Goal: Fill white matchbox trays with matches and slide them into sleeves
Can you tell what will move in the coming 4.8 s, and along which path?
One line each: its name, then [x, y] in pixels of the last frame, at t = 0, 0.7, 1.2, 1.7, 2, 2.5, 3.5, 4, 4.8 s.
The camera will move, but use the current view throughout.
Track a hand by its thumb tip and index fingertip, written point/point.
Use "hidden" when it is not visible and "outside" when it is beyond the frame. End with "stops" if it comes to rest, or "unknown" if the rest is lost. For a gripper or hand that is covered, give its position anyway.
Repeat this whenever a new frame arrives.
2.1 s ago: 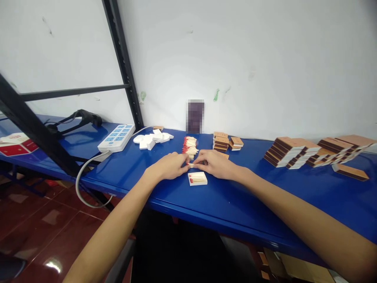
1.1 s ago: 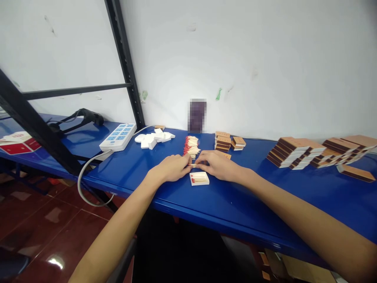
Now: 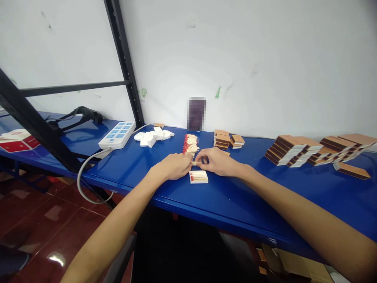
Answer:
small bunch of red-tipped matches: [195, 164] [198, 171] [196, 173] [194, 174] [195, 175] hidden hidden hidden hidden
left hand: [192, 164]/[188, 164] [197, 173]/[191, 175] [195, 173]/[194, 175] [193, 173]/[193, 176] [189, 164]/[189, 166] [183, 161]/[183, 164] [187, 164]/[186, 159] [187, 160]/[186, 156] [187, 160]/[185, 160]
right hand: [196, 164]/[196, 166] [199, 174]/[202, 176] [196, 174]/[199, 177] [197, 174]/[196, 176] [199, 162]/[198, 164] [198, 161]/[198, 163] [195, 156]/[197, 155] [197, 156]/[196, 158] [198, 156]/[194, 156]

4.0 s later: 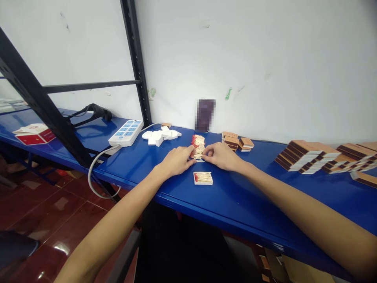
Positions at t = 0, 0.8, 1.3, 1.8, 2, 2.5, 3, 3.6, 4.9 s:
left hand: [195, 161]/[194, 156] [195, 160]/[193, 161] [195, 160]/[193, 161] [195, 160]/[192, 160] [192, 160]/[190, 157] [188, 161]/[189, 164] [192, 160]/[191, 162] [194, 164]/[193, 166] [187, 164]/[192, 162]

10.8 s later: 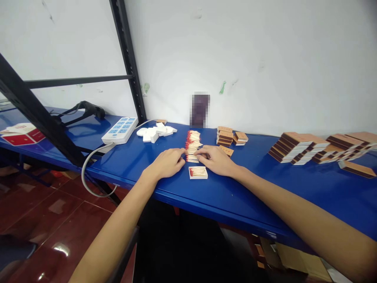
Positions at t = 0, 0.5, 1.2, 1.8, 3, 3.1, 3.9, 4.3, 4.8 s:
small bunch of red-tipped matches: [193, 160] [193, 159] [194, 158] [196, 156] [198, 168] stops
left hand: [182, 159]/[188, 157] [190, 159]/[188, 159] [192, 157]/[189, 158] [187, 158]/[192, 157] [195, 178]/[199, 169] [195, 178]/[200, 170] [194, 178]/[199, 169] [194, 178]/[198, 170] [193, 177]/[192, 166]
right hand: [198, 156]/[194, 157] [195, 159]/[194, 160] [196, 159]/[197, 161] [197, 156]/[201, 161] [201, 175]/[202, 178] [203, 174]/[205, 178] [202, 168]/[206, 169] [200, 167]/[204, 167] [194, 152]/[192, 153]

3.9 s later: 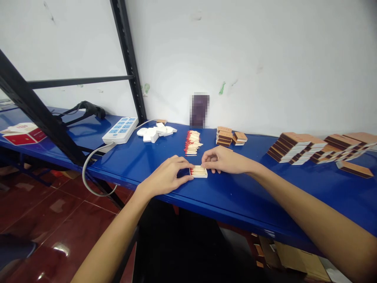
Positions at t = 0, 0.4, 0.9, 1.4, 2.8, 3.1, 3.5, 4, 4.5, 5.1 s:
left hand: [194, 178]/[198, 169] [193, 178]/[197, 169] [192, 176]/[191, 166] stops
right hand: [201, 168]/[205, 169] [199, 166]/[203, 167] [193, 152]/[191, 153] [191, 153]/[193, 156] [193, 154]/[191, 157] [192, 154]/[189, 155] stops

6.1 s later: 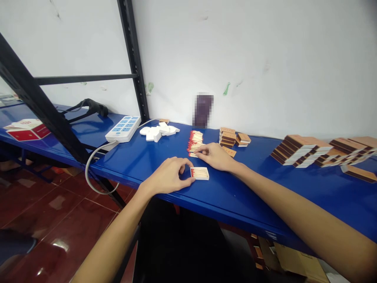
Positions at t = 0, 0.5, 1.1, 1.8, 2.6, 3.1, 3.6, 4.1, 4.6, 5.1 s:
small bunch of red-tipped matches: hidden [193, 156] [193, 156] [193, 156] [193, 157] [193, 159] [200, 159] [197, 169] stops
right hand: [196, 153]/[193, 155] [195, 154]/[193, 155] [195, 154]/[195, 156] [195, 154]/[195, 155] [194, 157]/[195, 157] [198, 160]/[198, 162] [206, 164]/[207, 166] [201, 176]/[202, 179] [202, 174]/[202, 178] [204, 174]/[204, 175]

